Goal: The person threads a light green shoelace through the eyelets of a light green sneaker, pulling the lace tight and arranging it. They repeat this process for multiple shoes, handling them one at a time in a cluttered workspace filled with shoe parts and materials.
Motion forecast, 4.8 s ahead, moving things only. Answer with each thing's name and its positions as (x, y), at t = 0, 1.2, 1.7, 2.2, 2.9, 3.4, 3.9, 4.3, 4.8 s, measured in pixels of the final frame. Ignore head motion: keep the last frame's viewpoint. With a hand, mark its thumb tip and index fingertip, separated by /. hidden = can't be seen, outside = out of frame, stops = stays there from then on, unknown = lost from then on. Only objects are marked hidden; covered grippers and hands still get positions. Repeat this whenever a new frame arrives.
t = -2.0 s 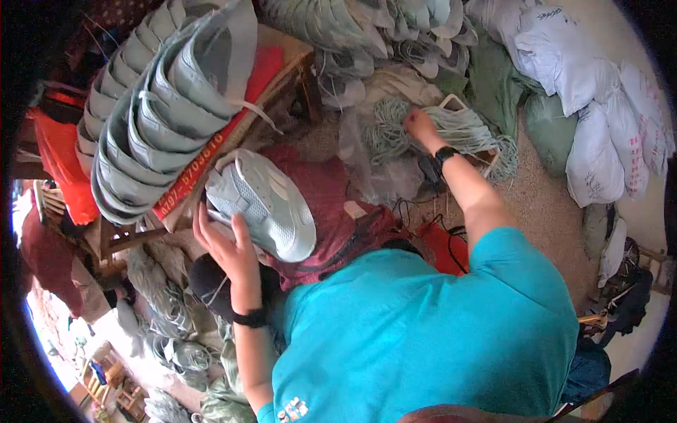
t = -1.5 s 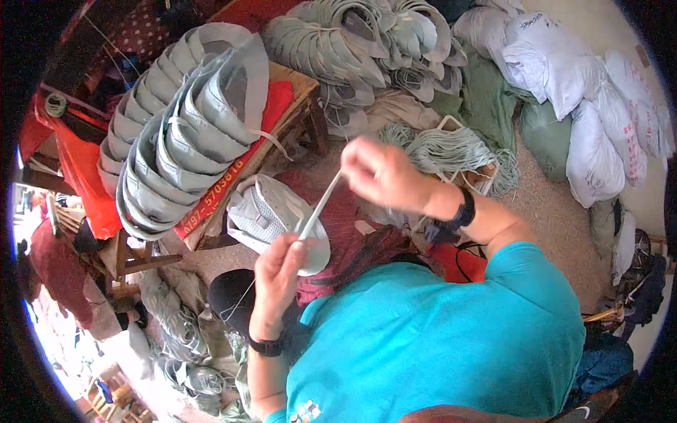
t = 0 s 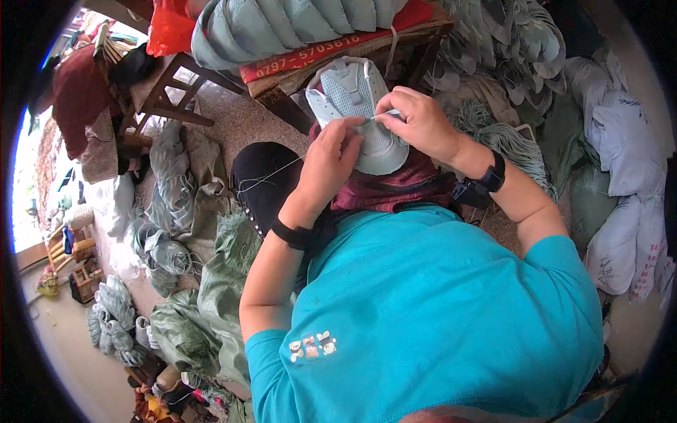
right hand: (382, 118)/(384, 110) (380, 120)/(383, 115) (373, 121)/(376, 117) (376, 115)/(379, 113) (380, 121)/(382, 118) (376, 121)/(376, 117) (371, 125)/(370, 118) (376, 120)/(380, 114) (370, 122)/(368, 118)

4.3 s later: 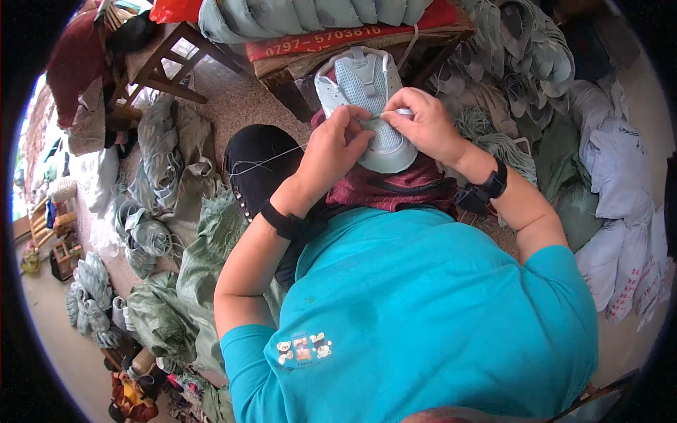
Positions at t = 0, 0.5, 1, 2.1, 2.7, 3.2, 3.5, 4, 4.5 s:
light green shoelace: (381, 116) (374, 115) (287, 152) (379, 116) (375, 113) (374, 114) (366, 118) (374, 114) (382, 110)
left hand: (368, 136)/(365, 116) (362, 125)/(363, 115) (148, 221)/(148, 218) (353, 126)/(353, 143) (354, 119)/(354, 137) (356, 118)/(352, 103) (345, 136)/(350, 118) (354, 124)/(350, 115) (364, 86)/(363, 97)
right hand: (386, 115)/(391, 110) (380, 117)/(379, 112) (424, 120)/(425, 119) (499, 123)/(496, 125) (399, 110)/(401, 113) (399, 109)/(408, 107) (390, 111)/(398, 108) (402, 105)/(382, 88) (398, 109)/(394, 96)

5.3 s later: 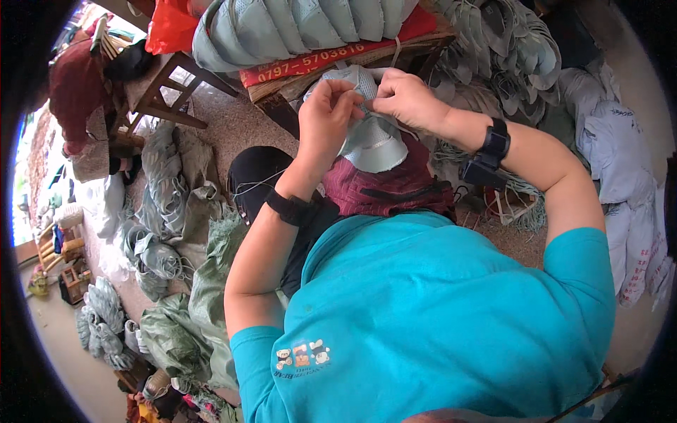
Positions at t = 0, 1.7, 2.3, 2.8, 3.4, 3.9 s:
light green shoelace: (367, 111) (404, 125) (320, 49) (349, 125) stops
left hand: (352, 92)/(352, 88) (405, 188)/(404, 215) (278, 53)/(312, 76) (161, 177)/(161, 181) (168, 176)/(166, 165) (313, 123)/(313, 109)

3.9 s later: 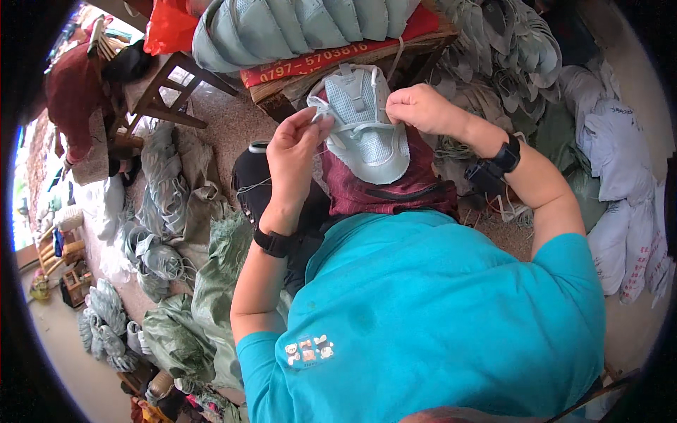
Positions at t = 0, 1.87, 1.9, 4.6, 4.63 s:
left hand: (316, 124)/(316, 110) (338, 130)/(332, 116) (335, 132)/(331, 117) (175, 166)/(180, 159) (187, 156)/(193, 150)
right hand: (391, 111)/(395, 118) (367, 103)/(378, 98) (367, 103)/(379, 98) (462, 74)/(455, 75) (448, 76)/(444, 80)

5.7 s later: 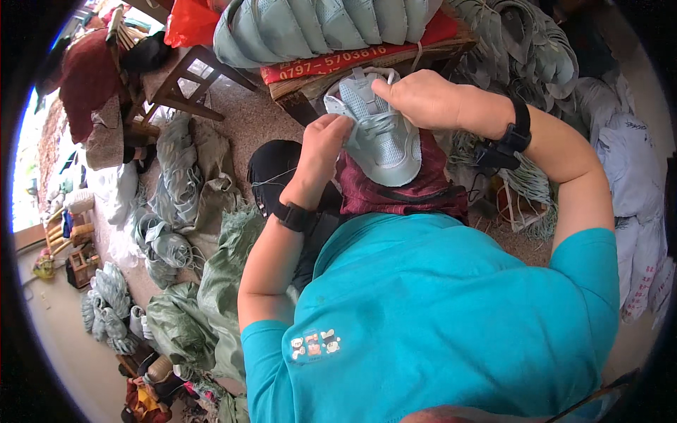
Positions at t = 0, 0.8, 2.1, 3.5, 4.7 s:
light green shoelace: (372, 123) (376, 120) (375, 121) (295, 110) (370, 113)
left hand: (349, 123)/(351, 131) (353, 110)/(343, 117) (361, 117)/(356, 110) (353, 117)/(347, 109) (359, 108)/(365, 107)
right hand: (404, 106)/(388, 90) (392, 102)/(400, 97) (391, 106)/(390, 99) unknown

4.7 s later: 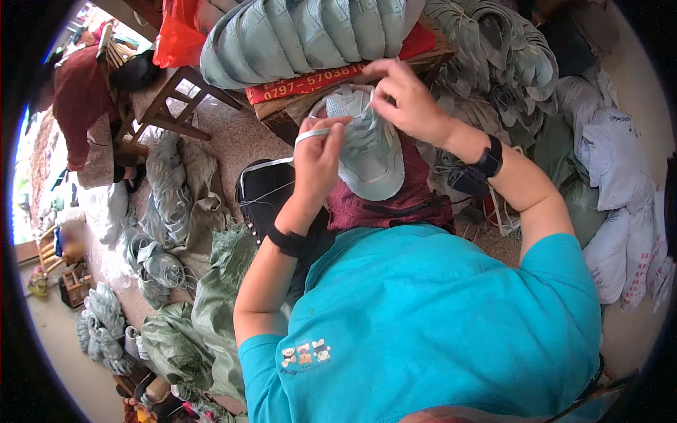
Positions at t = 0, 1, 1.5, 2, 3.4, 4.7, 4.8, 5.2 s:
left hand: (341, 125)/(347, 123) (243, 125)/(267, 117) (242, 120)/(267, 109) (233, 117)/(258, 109) (301, 119)/(312, 117) (288, 122)/(305, 119) (289, 122)/(306, 120) (293, 121)/(310, 119)
right hand: (376, 104)/(382, 99) (377, 124)/(373, 117) (378, 133)/(373, 123) (380, 122)/(378, 117) (377, 124)/(366, 112) (376, 119)/(371, 110) (380, 116)/(375, 112) (373, 118)/(368, 101)

